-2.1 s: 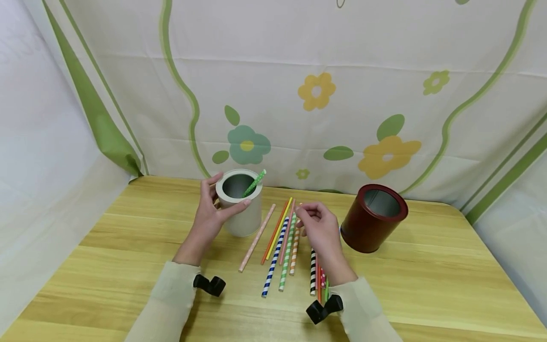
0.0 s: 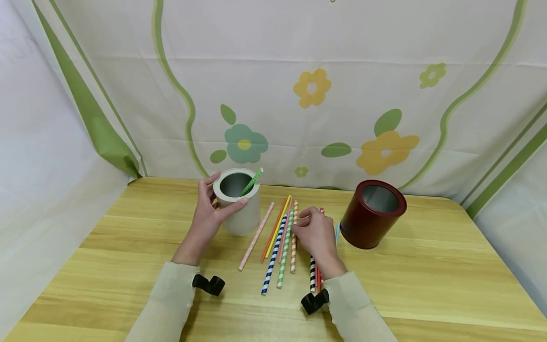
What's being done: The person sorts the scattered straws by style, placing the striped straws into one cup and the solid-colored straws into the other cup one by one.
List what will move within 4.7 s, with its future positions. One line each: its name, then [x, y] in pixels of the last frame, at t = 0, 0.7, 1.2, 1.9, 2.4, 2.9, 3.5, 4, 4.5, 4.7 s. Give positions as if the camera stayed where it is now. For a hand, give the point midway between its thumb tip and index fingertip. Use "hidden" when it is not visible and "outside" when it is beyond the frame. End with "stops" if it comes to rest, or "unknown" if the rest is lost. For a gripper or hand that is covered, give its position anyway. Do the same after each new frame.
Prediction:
orange and white striped straw: [294, 237] [294, 239] [293, 238] [294, 237] [295, 233] [296, 232] [300, 222] [302, 212] [302, 205] [301, 197]
right hand: [296, 223] [294, 225] [292, 228] [294, 226] [297, 220] [298, 220] [304, 211] [307, 200] [308, 196] [307, 190]

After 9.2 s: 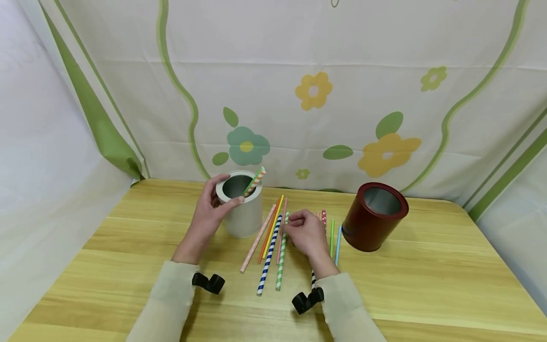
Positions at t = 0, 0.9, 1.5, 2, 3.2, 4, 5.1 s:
light green and white striped straw: [283, 250] [280, 250] [284, 250] [285, 250] [289, 235] [292, 229] [296, 215]
right hand: [286, 225] [282, 228] [283, 227] [284, 226] [292, 209] [295, 207] [307, 196]

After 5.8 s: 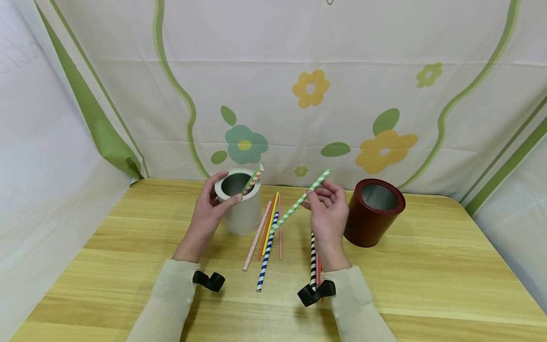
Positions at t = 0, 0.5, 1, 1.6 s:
light green and white striped straw: [300, 201] [309, 191] [309, 179] [304, 168]
right hand: [315, 187] [325, 182] [328, 168] [321, 158]

